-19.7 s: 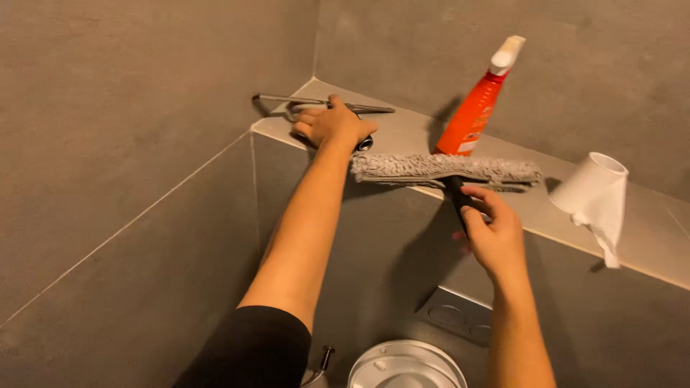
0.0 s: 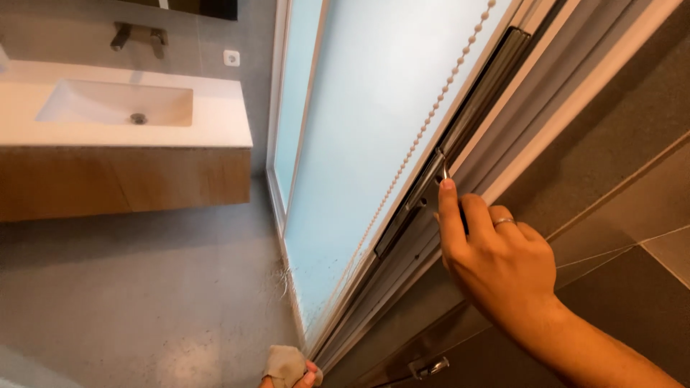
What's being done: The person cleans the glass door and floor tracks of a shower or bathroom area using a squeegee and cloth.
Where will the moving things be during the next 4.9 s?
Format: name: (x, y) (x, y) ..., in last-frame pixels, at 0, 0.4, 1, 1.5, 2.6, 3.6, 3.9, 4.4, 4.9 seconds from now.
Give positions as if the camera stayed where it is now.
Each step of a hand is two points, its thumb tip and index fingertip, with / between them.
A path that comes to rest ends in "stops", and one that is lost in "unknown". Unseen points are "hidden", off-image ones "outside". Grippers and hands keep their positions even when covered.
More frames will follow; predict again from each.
metal squeegee with black handle: (437, 164) (420, 224) outside outside (119, 264) (437, 227) (440, 236) outside outside
gray cleaning cloth: hidden hidden outside outside outside outside outside (248, 340) outside
right hand: (442, 211)/(450, 180) (429, 276)/(430, 243) outside (10, 364)/outside (162, 304)/(140, 275) (442, 268)/(449, 241) (448, 275)/(453, 242) outside outside

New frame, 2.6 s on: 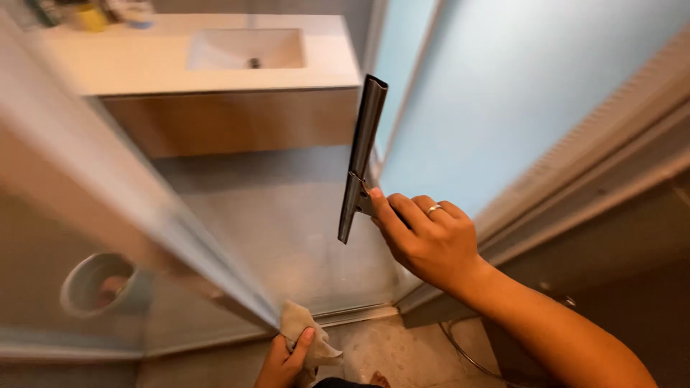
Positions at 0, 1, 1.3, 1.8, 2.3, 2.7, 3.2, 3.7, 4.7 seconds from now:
metal squeegee with black handle: (357, 179) (610, 171) (611, 180) (435, 297) (310, 305) (244, 249) (235, 234) (302, 227) (519, 221)
gray cleaning cloth: (305, 332) (423, 315) (447, 312) (420, 254) (277, 337) outside outside (254, 365) (350, 327)
left hand: (311, 333)/(318, 335) (425, 308)/(422, 310) (437, 291)/(446, 292) (432, 267)/(440, 260) (295, 360)/(296, 346) outside (203, 382)/(214, 378) (249, 355)/(255, 359) (339, 312)/(344, 315)
right hand: (384, 213)/(377, 188) (609, 211)/(625, 186) (614, 219)/(629, 187) (455, 329)/(455, 302) (331, 338)/(334, 316) (264, 281)/(265, 255) (250, 257)/(253, 239) (316, 250)/(320, 238) (512, 243)/(526, 242)

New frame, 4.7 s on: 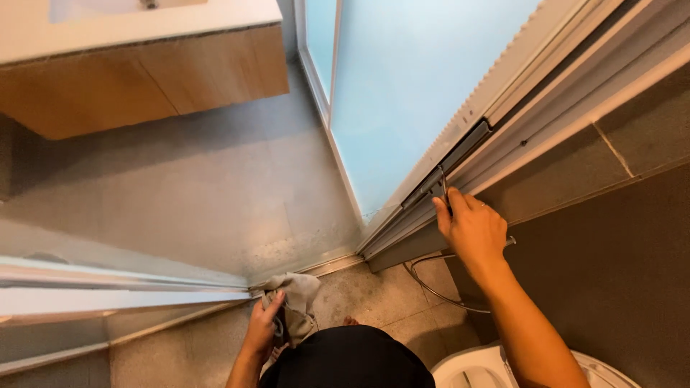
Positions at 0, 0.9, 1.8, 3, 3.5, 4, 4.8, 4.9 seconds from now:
metal squeegee with black handle: (441, 175) (339, 300) (178, 296) (361, 257) (393, 245) (389, 256) (234, 308) (215, 311)
gray cleaning cloth: (295, 305) (325, 289) (265, 312) (264, 324) (265, 327) (261, 333) (260, 325) (252, 332)
left hand: (281, 294)/(289, 294) (321, 298)/(326, 286) (260, 312)/(268, 310) (253, 321)/(257, 314) (255, 322)/(258, 315) (251, 328)/(255, 322) (244, 324)/(259, 323) (233, 333)/(248, 327)
right hand: (435, 200)/(450, 195) (336, 334)/(345, 318) (205, 308)/(211, 296) (365, 274)/(371, 265) (391, 261)/(402, 253) (385, 272)/(401, 271) (248, 323)/(252, 311) (230, 322)/(238, 310)

